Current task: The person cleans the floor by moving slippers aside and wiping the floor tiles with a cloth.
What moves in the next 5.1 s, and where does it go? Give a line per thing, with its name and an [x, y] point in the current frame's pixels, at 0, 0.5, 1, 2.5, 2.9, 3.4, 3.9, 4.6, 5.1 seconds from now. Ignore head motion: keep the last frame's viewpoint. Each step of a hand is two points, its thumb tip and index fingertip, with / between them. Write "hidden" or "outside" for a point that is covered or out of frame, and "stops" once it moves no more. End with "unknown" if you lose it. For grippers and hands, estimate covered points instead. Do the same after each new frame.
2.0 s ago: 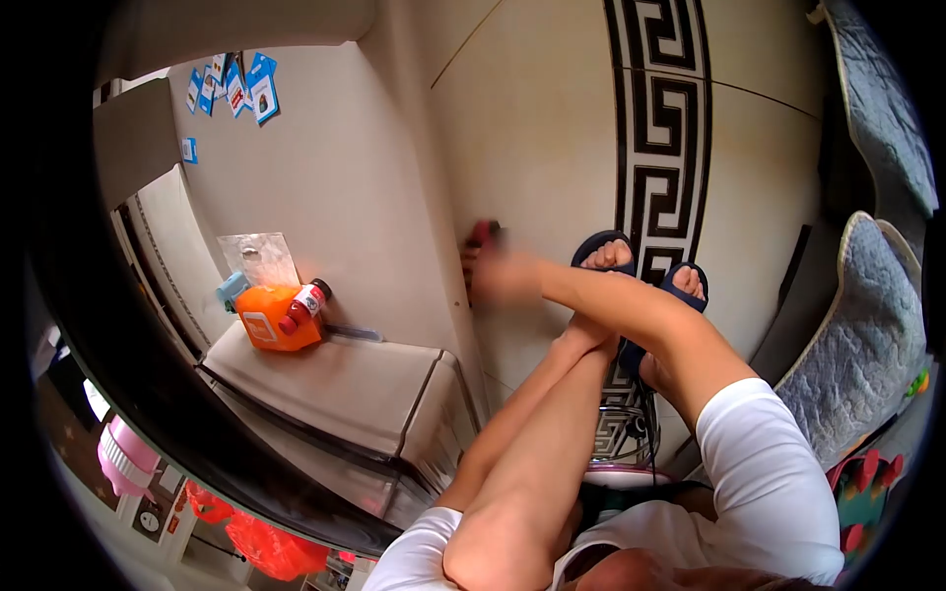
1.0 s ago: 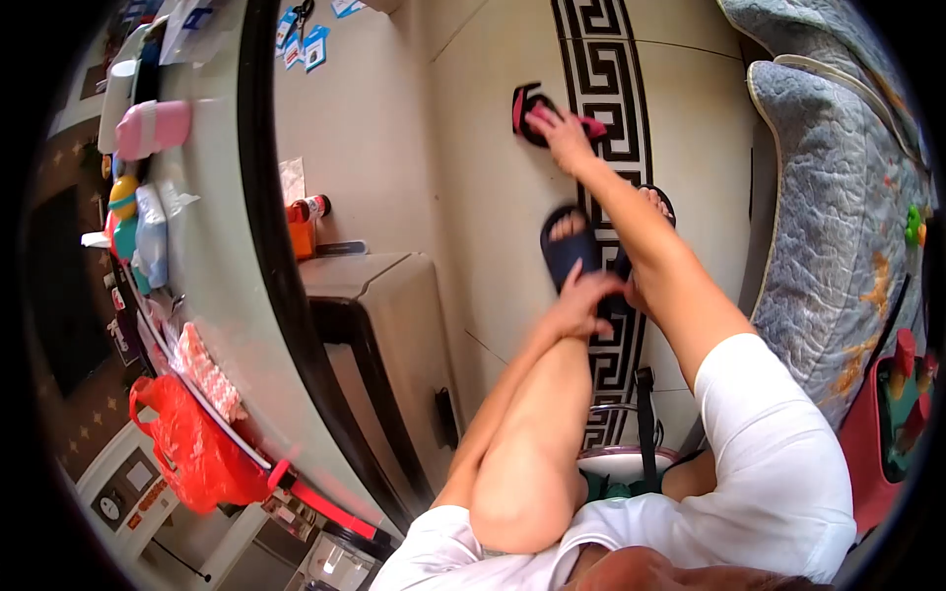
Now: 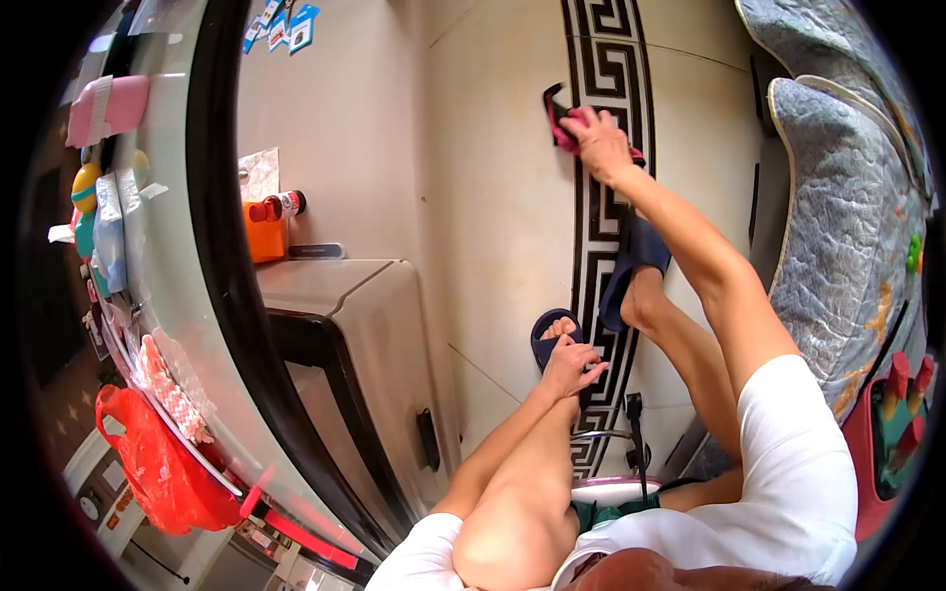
pink and black cleaning cloth: [571, 129] [530, 255] [493, 105] [469, 346] [460, 297] [467, 319] [482, 383] [466, 351] [475, 328]
left hand: [606, 363]/[594, 363] [603, 367]/[592, 366] [602, 365]/[593, 363] [588, 361]/[587, 357] [595, 366]/[591, 364] [587, 336]/[579, 319] [466, 396]/[473, 387] [467, 335]/[433, 332] [480, 321]/[457, 305]
right hand: [581, 136]/[561, 122] [542, 245]/[508, 229] [502, 141]/[479, 114] [458, 372]/[450, 374] [480, 297]/[447, 292] [462, 343]/[452, 339] [474, 387]/[457, 372] [612, 251]/[596, 229] [594, 266]/[583, 257]

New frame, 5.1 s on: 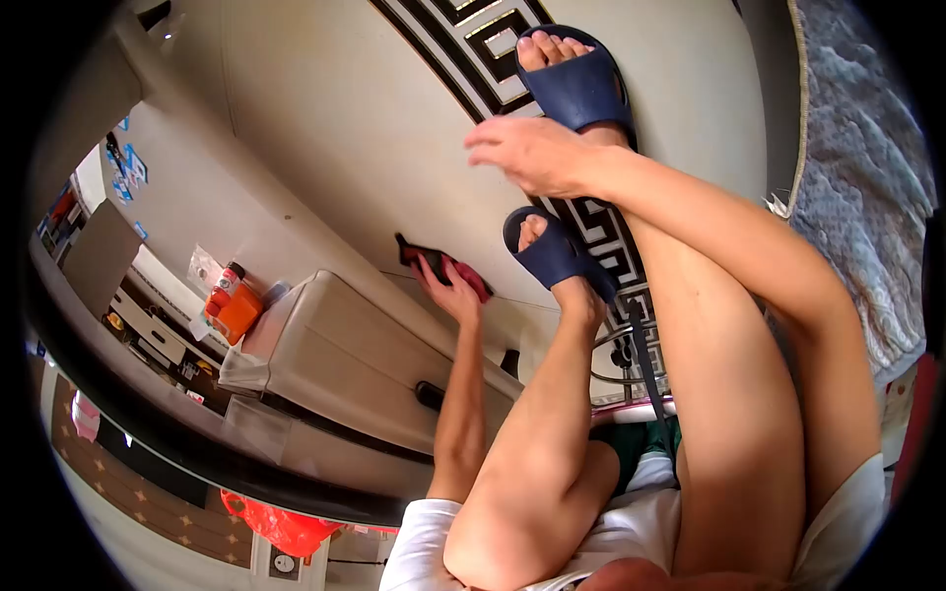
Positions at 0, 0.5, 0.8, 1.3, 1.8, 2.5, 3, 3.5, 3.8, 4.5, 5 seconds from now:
pink and black cleaning cloth: [446, 267] [388, 247] [419, 262] [386, 250] [394, 253] [390, 249] [440, 235] [463, 291] [450, 266] [437, 275] [457, 239]
left hand: [448, 259]/[418, 254] [377, 236]/[357, 240] [411, 252]/[388, 249] [385, 238]/[360, 237] [385, 241]/[363, 236] [389, 238]/[361, 235] [445, 238]/[417, 219] [450, 289]/[430, 283] [436, 270]/[411, 259] [423, 265]/[394, 266] [468, 253]/[450, 214]
right hand: [505, 160]/[482, 158] [517, 160]/[512, 159] [515, 157]/[511, 155] [517, 159]/[509, 159] [520, 159]/[507, 157] [520, 156]/[502, 154] [521, 155]/[504, 154] [522, 158]/[506, 157] [514, 155]/[497, 154] stops

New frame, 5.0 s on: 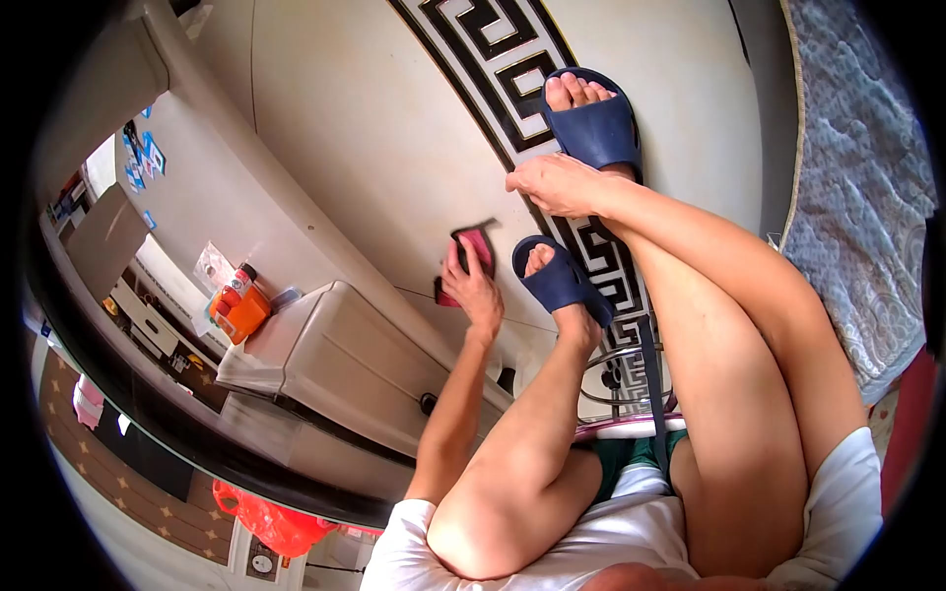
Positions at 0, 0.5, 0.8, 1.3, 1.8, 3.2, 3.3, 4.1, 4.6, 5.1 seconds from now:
pink and black cleaning cloth: [469, 260] [440, 261] [385, 242] [378, 136] [447, 244] [484, 244] [489, 258] [517, 311] [426, 192] [496, 256]
left hand: [477, 274]/[463, 236] [467, 279]/[435, 259] [412, 240]/[375, 234] [406, 159]/[410, 116] [441, 260]/[433, 243] [514, 267]/[538, 245] [522, 279]/[541, 259] [526, 326]/[533, 315] [417, 187]/[396, 159] [506, 260]/[515, 240]
right hand: [533, 188]/[514, 185] [536, 189]/[511, 184] [536, 191]/[511, 186] [526, 182]/[503, 180] [519, 175]/[497, 176] [546, 228]/[532, 215] [568, 242]/[553, 235] [620, 342]/[607, 330] [624, 295]/[605, 283] [625, 294]/[605, 281]

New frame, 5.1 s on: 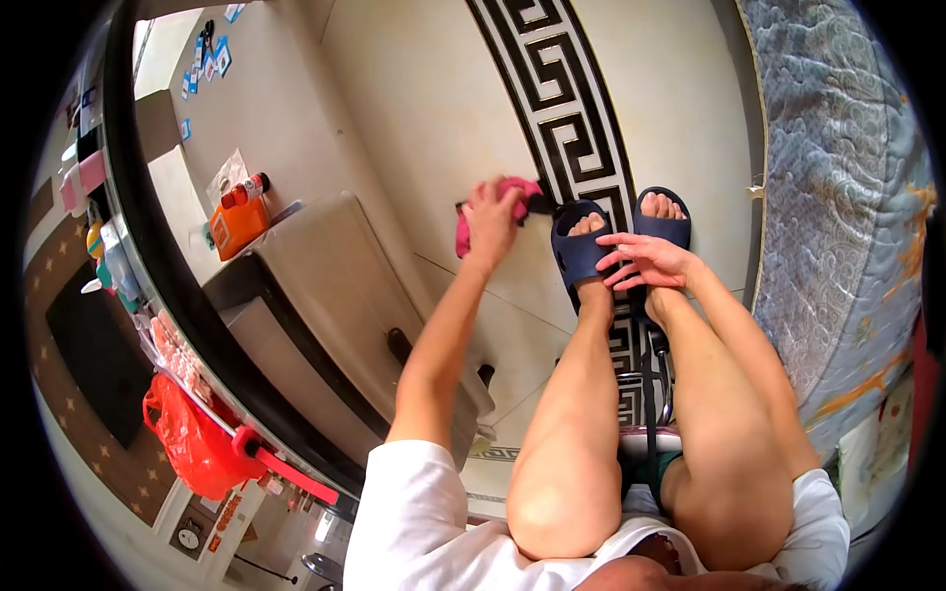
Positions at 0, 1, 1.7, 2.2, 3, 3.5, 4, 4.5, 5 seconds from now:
pink and black cleaning cloth: [498, 210] [411, 122] [545, 327] [493, 290] [496, 292] [480, 279] [481, 317] [497, 306] [484, 294]
left hand: [507, 218]/[519, 195] [427, 141]/[423, 103] [541, 340]/[553, 314] [505, 307]/[489, 276] [505, 305]/[483, 276] [495, 295]/[472, 266] [490, 338]/[465, 307] [510, 325]/[486, 296] [504, 310]/[475, 286]
right hand: [620, 247]/[601, 243] [642, 225]/[610, 221] [642, 227]/[610, 221] [642, 222]/[609, 217] [642, 222]/[609, 217] [600, 251]/[576, 240] [511, 328]/[483, 302] [538, 318]/[512, 303] [523, 309]/[507, 293]

